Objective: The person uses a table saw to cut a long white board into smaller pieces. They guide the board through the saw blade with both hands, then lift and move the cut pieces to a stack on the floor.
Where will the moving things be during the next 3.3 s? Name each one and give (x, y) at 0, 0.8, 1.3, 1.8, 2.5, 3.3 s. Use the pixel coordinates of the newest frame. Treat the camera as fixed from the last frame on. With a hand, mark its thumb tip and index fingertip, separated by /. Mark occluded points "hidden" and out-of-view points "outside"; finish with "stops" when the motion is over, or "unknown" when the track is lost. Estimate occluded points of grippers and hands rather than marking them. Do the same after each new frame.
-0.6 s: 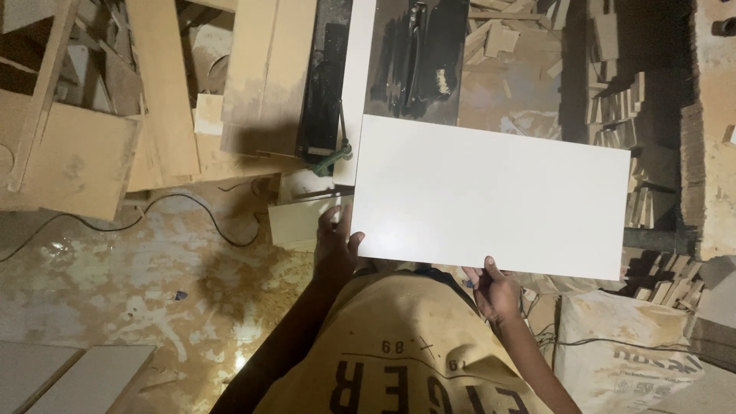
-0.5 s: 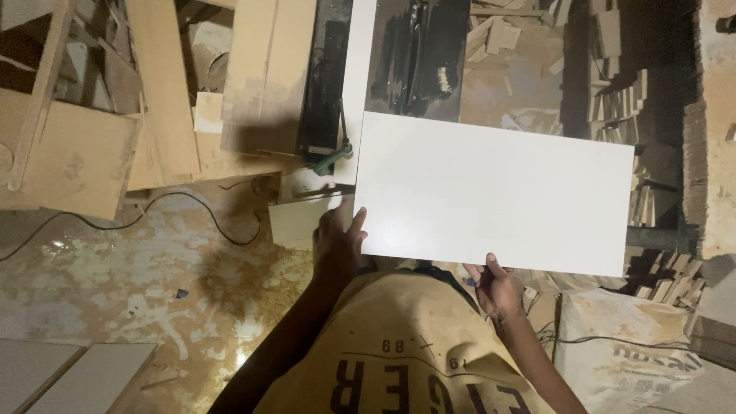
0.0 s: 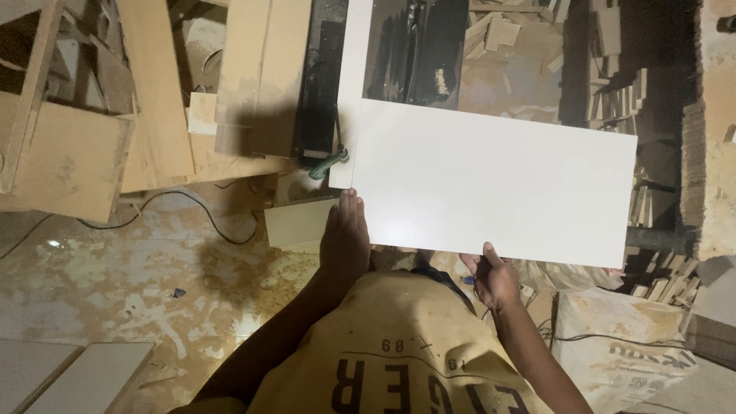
large white board: (497, 184) (498, 155) (503, 131) (506, 107) (510, 79) (514, 46)
left hand: (369, 244)/(358, 202) (364, 197)/(361, 175) (364, 177)/(365, 161) (365, 151)/(366, 136) (368, 120)/(370, 103) (370, 87)/(373, 67)
right hand: (484, 255)/(485, 246) (487, 225)/(485, 221) (492, 197)/(490, 197) (489, 175)/(487, 174) (494, 146)/(488, 146) (498, 112)/(491, 115)

